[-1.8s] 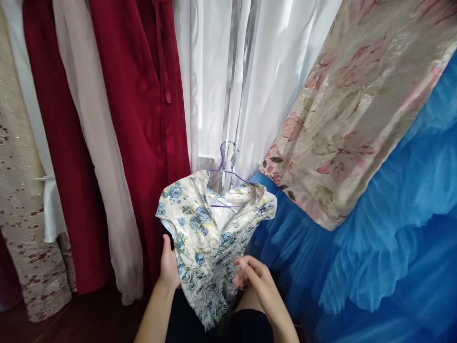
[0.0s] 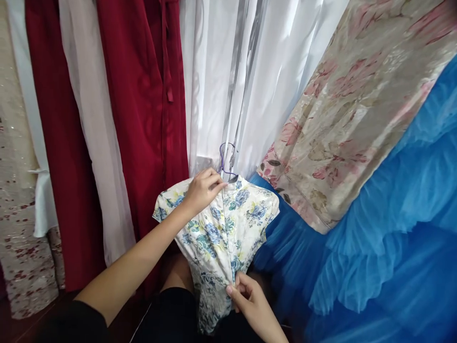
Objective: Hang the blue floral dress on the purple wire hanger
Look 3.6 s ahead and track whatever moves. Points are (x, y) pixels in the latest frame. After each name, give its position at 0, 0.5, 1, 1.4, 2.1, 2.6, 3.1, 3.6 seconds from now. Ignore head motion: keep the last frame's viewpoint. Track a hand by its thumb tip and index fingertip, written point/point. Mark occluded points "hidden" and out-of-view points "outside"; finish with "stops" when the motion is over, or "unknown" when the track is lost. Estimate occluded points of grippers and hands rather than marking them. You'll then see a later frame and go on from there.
blue floral dress: (218, 240) (216, 238) (219, 237) (221, 237) (228, 234) (216, 288) (229, 313) (239, 273)
left hand: (225, 183)/(220, 187) (219, 199)/(227, 197) (221, 196)/(228, 195) (224, 198)/(222, 205) (184, 220)/(178, 223) (230, 253)/(220, 262) unknown
right hand: (228, 284)/(235, 295) (223, 193)/(222, 204) (227, 200)/(227, 204) (227, 205)/(228, 211) (226, 243)/(228, 253) (214, 291)/(213, 284) (255, 307)/(244, 302) (280, 231)/(277, 226)

